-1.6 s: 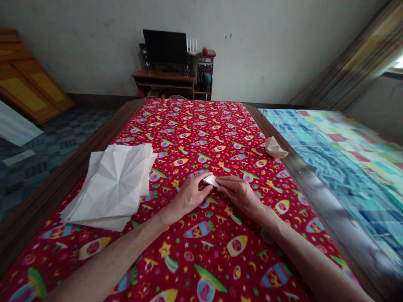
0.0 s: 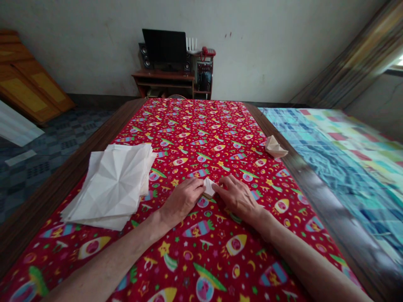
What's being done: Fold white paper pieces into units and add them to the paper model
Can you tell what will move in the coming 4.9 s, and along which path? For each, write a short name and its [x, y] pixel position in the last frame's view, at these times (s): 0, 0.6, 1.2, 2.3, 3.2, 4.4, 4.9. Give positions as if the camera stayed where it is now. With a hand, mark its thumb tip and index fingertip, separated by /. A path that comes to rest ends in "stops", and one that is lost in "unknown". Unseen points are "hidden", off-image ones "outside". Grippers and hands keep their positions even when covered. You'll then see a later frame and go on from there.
left hand: [204, 192]/[207, 193] [204, 189]/[202, 190] [202, 186]/[198, 188] [206, 187]/[199, 187] [202, 191]/[202, 192] [200, 189]/[193, 191] [199, 189]/[192, 189]
right hand: [218, 192]/[213, 189] [216, 186]/[215, 189] [215, 185]/[218, 190] [214, 185]/[216, 191] [215, 191]/[213, 194] [210, 188]/[215, 193] [209, 188]/[216, 192]

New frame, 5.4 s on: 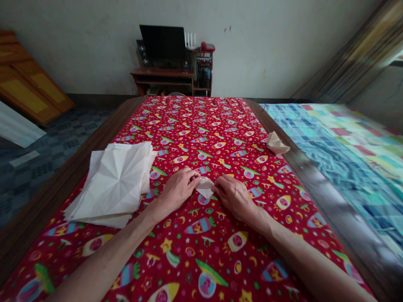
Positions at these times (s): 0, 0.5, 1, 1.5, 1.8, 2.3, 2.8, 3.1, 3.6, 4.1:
folded white paper boat: [205, 187] [208, 192] [208, 186] [207, 177] [206, 178] [208, 178] [210, 178] [207, 176] stops
left hand: [200, 178]/[200, 181] [208, 182]/[208, 183] [205, 179]/[202, 181] [193, 171]/[191, 174] [187, 173]/[187, 176] [196, 179]/[209, 172] [213, 195]/[215, 179] [211, 195]/[214, 180] [193, 193]/[200, 180] [200, 179]/[201, 174]
right hand: [214, 188]/[217, 192] [211, 184]/[211, 185] [216, 181]/[211, 183] [226, 174]/[224, 176] [226, 176]/[226, 180] [225, 176]/[225, 179] [226, 177]/[222, 175] [209, 204]/[206, 180] [219, 198]/[213, 182] [221, 181]/[217, 181]

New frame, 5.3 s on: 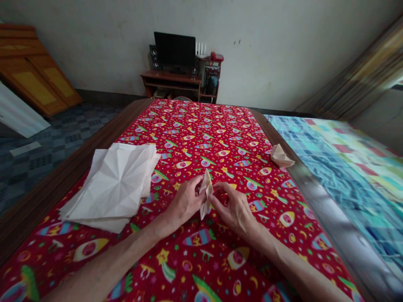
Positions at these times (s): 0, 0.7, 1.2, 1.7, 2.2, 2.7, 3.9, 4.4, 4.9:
folded white paper boat: [206, 194] [213, 201] [213, 200] [213, 198] [213, 196] [231, 188] [266, 160] [265, 157] [265, 157]
left hand: [210, 190]/[211, 184] [207, 193]/[212, 182] [213, 194]/[215, 187] [215, 191]/[215, 186] [214, 190]/[215, 187] [213, 191]/[212, 185] [209, 194]/[213, 195] stops
right hand: [211, 196]/[212, 192] [220, 196]/[221, 199] [216, 196]/[218, 198] [217, 195]/[220, 195] [216, 195]/[219, 187] [236, 181]/[237, 186] [273, 172]/[270, 174] [271, 166]/[270, 169] [275, 170]/[279, 177]

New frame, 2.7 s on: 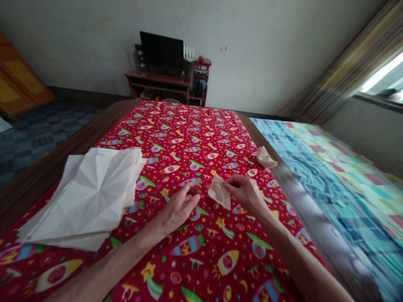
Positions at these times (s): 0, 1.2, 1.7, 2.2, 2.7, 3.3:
folded white paper boat: [220, 191] [252, 162] [251, 159] stops
left hand: [202, 195]/[201, 189] [198, 198]/[202, 199] [197, 199]/[202, 200] [198, 200]/[202, 202] [142, 218]/[156, 208] [110, 223]/[120, 202]
right hand: [225, 184]/[225, 188] [258, 173]/[256, 175] [257, 167]/[256, 170] [260, 171]/[264, 178] [255, 186]/[260, 196] [236, 198]/[240, 205]

